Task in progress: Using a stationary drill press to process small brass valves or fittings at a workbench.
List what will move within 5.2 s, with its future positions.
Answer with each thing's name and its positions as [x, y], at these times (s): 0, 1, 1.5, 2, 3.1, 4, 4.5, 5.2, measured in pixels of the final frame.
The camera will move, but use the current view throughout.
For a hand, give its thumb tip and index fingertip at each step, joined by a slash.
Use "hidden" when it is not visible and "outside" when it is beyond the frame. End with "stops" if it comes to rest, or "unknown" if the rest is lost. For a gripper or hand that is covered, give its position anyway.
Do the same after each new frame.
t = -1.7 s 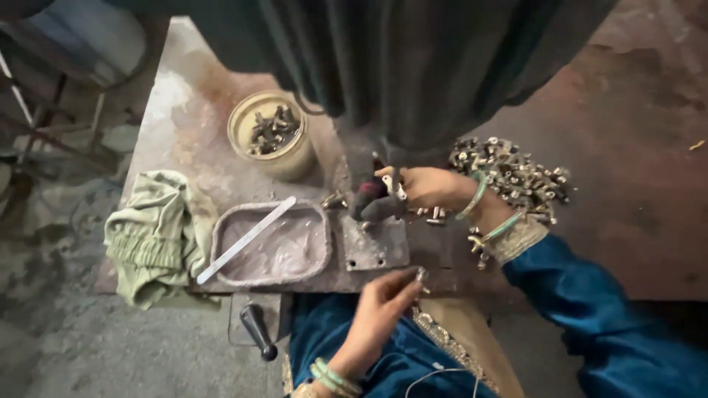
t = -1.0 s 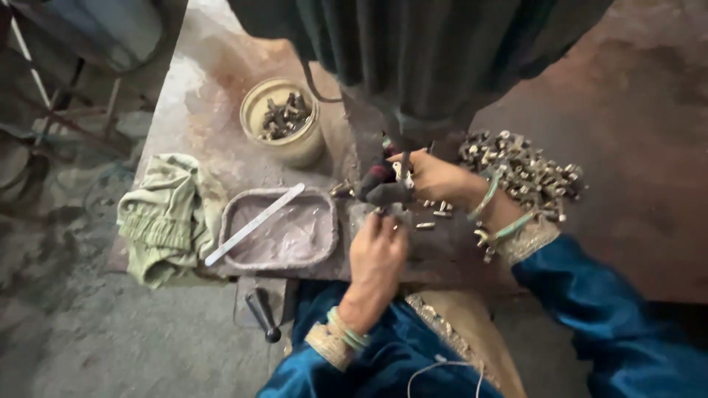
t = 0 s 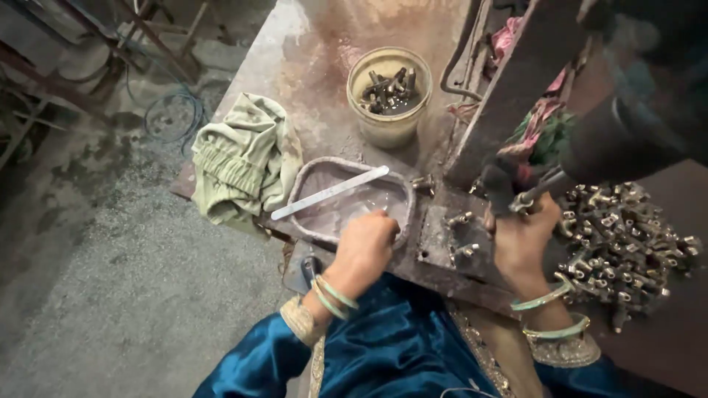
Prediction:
black and red gripping tool: [503, 188] [499, 181] [500, 175] [499, 180] [474, 240] [496, 211] [489, 207] [520, 203]
small brass valve: [460, 221] [460, 221] [458, 216] [479, 203] hidden [478, 190] [478, 189] [502, 192]
small metal pin: [384, 210] [432, 244] hidden hidden hidden hidden hidden hidden
left hand: [385, 239]/[390, 232] [439, 249]/[437, 239] [448, 231]/[452, 206] [471, 219]/[465, 181] [438, 212]/[443, 194] [505, 271]/[515, 256] [514, 261]/[519, 255] [473, 280]/[506, 258]
right hand: [496, 177]/[502, 179] [496, 175]/[499, 169] [499, 172]/[502, 166] [493, 176]/[496, 165] [495, 274]/[482, 235] [501, 218]/[499, 196] [505, 225]/[504, 191] [522, 221]/[503, 189]

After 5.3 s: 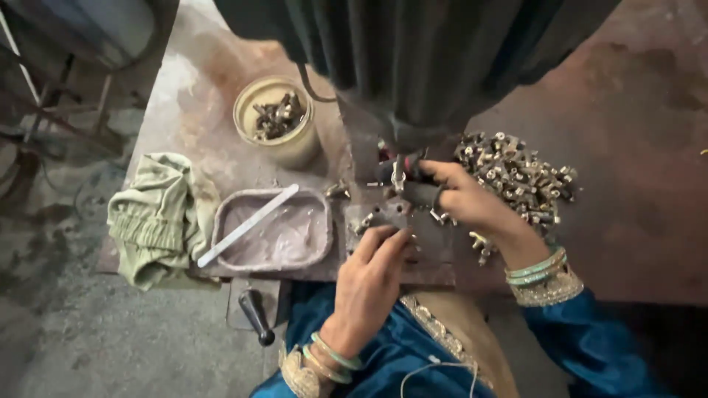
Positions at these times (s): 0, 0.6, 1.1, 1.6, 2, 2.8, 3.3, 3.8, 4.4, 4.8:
black and red gripping tool: [414, 182] [412, 184] [427, 197] [419, 201] [420, 200] [417, 193] [416, 199] [413, 205] [432, 220] [408, 233]
small brass valve: [397, 176] [397, 177] [412, 176] [409, 187] [410, 186] [405, 178] [403, 183] [401, 189] [416, 208] hidden
small brass valve: [366, 221] [366, 221] [366, 221] [366, 221] [366, 221] [366, 221] [364, 226] [351, 246] [367, 221] [378, 205]
small brass valve: [409, 240] [389, 236] [372, 234] stops
small metal pin: hidden hidden hidden [306, 231] [319, 251] [379, 253] hidden hidden hidden hidden
left hand: [400, 263]/[413, 232] [383, 251]/[385, 229] [374, 283]/[382, 266] [311, 256]/[313, 251] [309, 255]/[312, 248] [379, 265]/[374, 257] [367, 236]/[362, 218] [358, 255]/[348, 233] [358, 237]/[363, 213] [299, 200]/[299, 187]
right hand: [424, 201]/[393, 179] [429, 203]/[392, 176] [431, 212]/[414, 184] [416, 218]/[405, 196] [422, 222]/[406, 189] [417, 206]/[405, 180] [424, 208]/[414, 183] [412, 216]/[396, 193] [447, 262]/[439, 234] [431, 259]/[406, 232]

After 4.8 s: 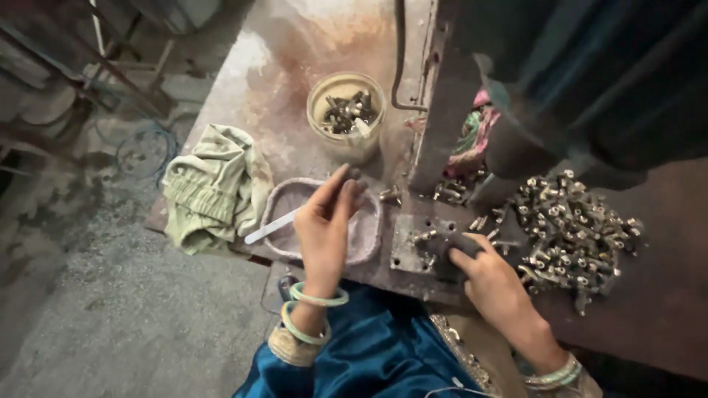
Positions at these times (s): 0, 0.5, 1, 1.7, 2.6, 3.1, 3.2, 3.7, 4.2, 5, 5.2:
black and red gripping tool: [454, 250] [464, 222] [464, 223] [457, 211] [454, 207] [478, 204] [481, 205] [472, 206] [475, 221] stops
small brass valve: [438, 218] [455, 199] [460, 204] [439, 197] [438, 189] [459, 196] [462, 197] [453, 194] [467, 199] [469, 210] [466, 206]
small brass valve: hidden hidden hidden hidden hidden [493, 266] [483, 265] [434, 260] stops
small metal pin: hidden hidden hidden hidden hidden hidden hidden hidden [351, 233] [370, 254] [408, 274]
left hand: [361, 198]/[363, 184] [451, 219]/[450, 194] [460, 217]/[463, 194] [462, 239]/[459, 245] [483, 257]/[486, 249] [466, 280]/[487, 253] [450, 288]/[476, 264] [464, 268]/[466, 249] [354, 258]/[361, 247] [358, 265]/[362, 255] [397, 288]/[397, 274]
right hand: [472, 281]/[452, 249] [463, 238]/[462, 206] [462, 227]/[465, 204] [460, 222]/[469, 204] [467, 227]/[472, 201] [475, 218]/[453, 196] [474, 214]/[455, 198] [472, 222]/[452, 194] [483, 248]/[481, 221] [471, 248]/[464, 211] [472, 235]/[463, 204]

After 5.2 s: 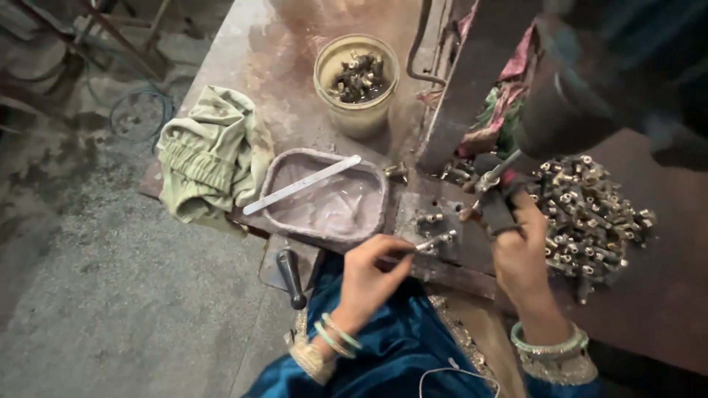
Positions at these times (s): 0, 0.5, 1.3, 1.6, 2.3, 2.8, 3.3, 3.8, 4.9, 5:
black and red gripping tool: [497, 201] [494, 200] [498, 198] [498, 201] [506, 194] [464, 248] [468, 235] [483, 201] [502, 179] [503, 175]
small brass valve: [429, 219] [429, 219] [422, 223] [418, 228] [517, 150] [458, 229] [469, 201] [481, 174] [474, 168] [480, 167]
small brass valve: hidden hidden hidden hidden hidden hidden hidden hidden [470, 270] [504, 258]
left hand: [409, 260]/[409, 246] [429, 257]/[429, 243] [420, 232]/[415, 209] [425, 236]/[420, 212] [508, 168]/[506, 123] [448, 226]/[447, 209] [432, 211]/[434, 193] [466, 190]/[468, 163] [462, 269]/[472, 272] [486, 260]/[500, 247]
right hand: [492, 211]/[486, 178] [492, 217]/[485, 181] [494, 209]/[483, 183] [493, 211]/[484, 182] [495, 201]/[495, 171] [493, 263]/[483, 227] [487, 266]/[482, 226] [479, 216]/[477, 197] [500, 194]/[478, 172] [505, 195]/[478, 169]

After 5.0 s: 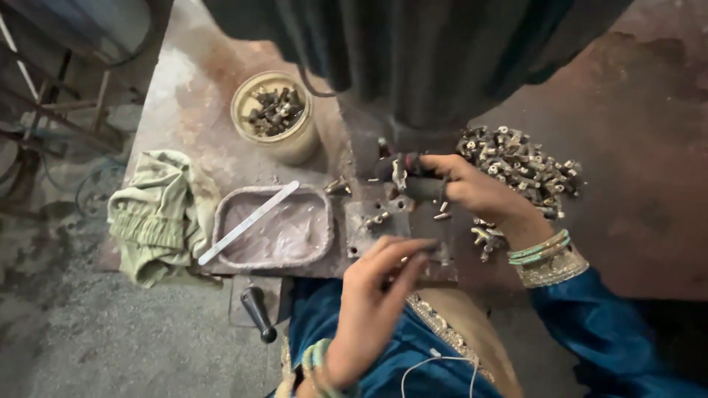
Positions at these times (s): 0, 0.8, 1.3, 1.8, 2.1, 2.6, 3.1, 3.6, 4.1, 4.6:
black and red gripping tool: [415, 178] [416, 185] [431, 197] [415, 203] [416, 199] [419, 200] [415, 200] [414, 206] [427, 218] [427, 237]
small brass valve: [399, 174] [401, 178] [418, 180] [404, 188] [406, 184] [407, 184] [403, 184] [403, 188] [413, 205] [414, 225]
small brass valve: [376, 220] [376, 220] [376, 220] [376, 220] [376, 220] [376, 220] [368, 224] [354, 243] [369, 218] [382, 211]
small brass valve: [438, 253] [367, 240] stops
small metal pin: hidden hidden [295, 266] [314, 254] [325, 247] [364, 258] hidden hidden hidden hidden
left hand: [415, 261]/[427, 245] [444, 243]/[446, 233] [301, 269]/[299, 262] [310, 256]/[315, 247] [315, 260]/[318, 254] [363, 269]/[362, 256] [358, 240]/[364, 218] [355, 257]/[349, 234] [360, 222]/[361, 199] [348, 245]/[362, 216]
right hand: [420, 196]/[392, 177] [430, 200]/[401, 177] [436, 220]/[434, 194] [412, 223]/[402, 190] [427, 221]/[408, 191] [417, 211]/[407, 189] [416, 206]/[403, 183] [413, 215]/[398, 188] [433, 213]/[426, 185] [446, 236]/[446, 208]

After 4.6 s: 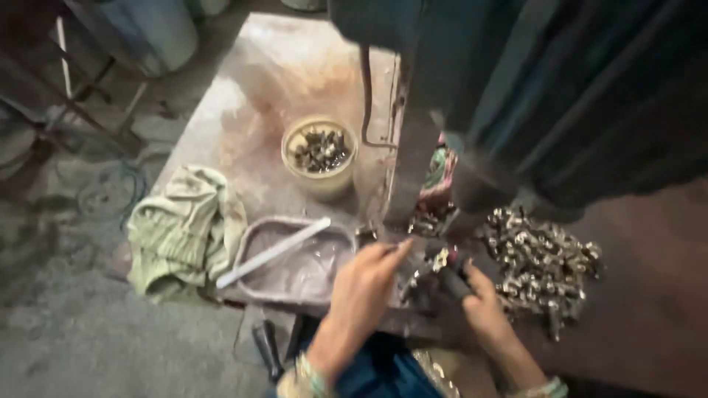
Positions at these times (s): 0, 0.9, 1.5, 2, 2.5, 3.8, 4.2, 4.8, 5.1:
black and red gripping tool: [451, 274] [456, 255] [436, 235] [454, 223] [465, 220] [465, 235] stops
small brass valve: [438, 239] [445, 233] [415, 221] [425, 219] [444, 212] [454, 215] [458, 223] [451, 220] [458, 218]
small brass valve: hidden hidden hidden [460, 308] [446, 269] [421, 267] stops
small metal pin: hidden hidden hidden hidden hidden hidden [339, 251] [383, 284] [406, 278]
left hand: [390, 267]/[410, 241] [442, 251]/[436, 225] [449, 293]/[460, 279] [471, 297]/[461, 285] [427, 300]/[452, 272] [428, 317]/[427, 309] [342, 281]/[345, 275] [376, 298]/[377, 289] [401, 295]/[400, 283]
right hand: [471, 276]/[476, 249] [455, 271]/[447, 234] [451, 251]/[457, 223] [447, 234]/[434, 214] [467, 238]/[442, 215] [470, 257]/[470, 229] [466, 260]/[464, 223] [462, 253]/[466, 225] [462, 255]/[457, 225]

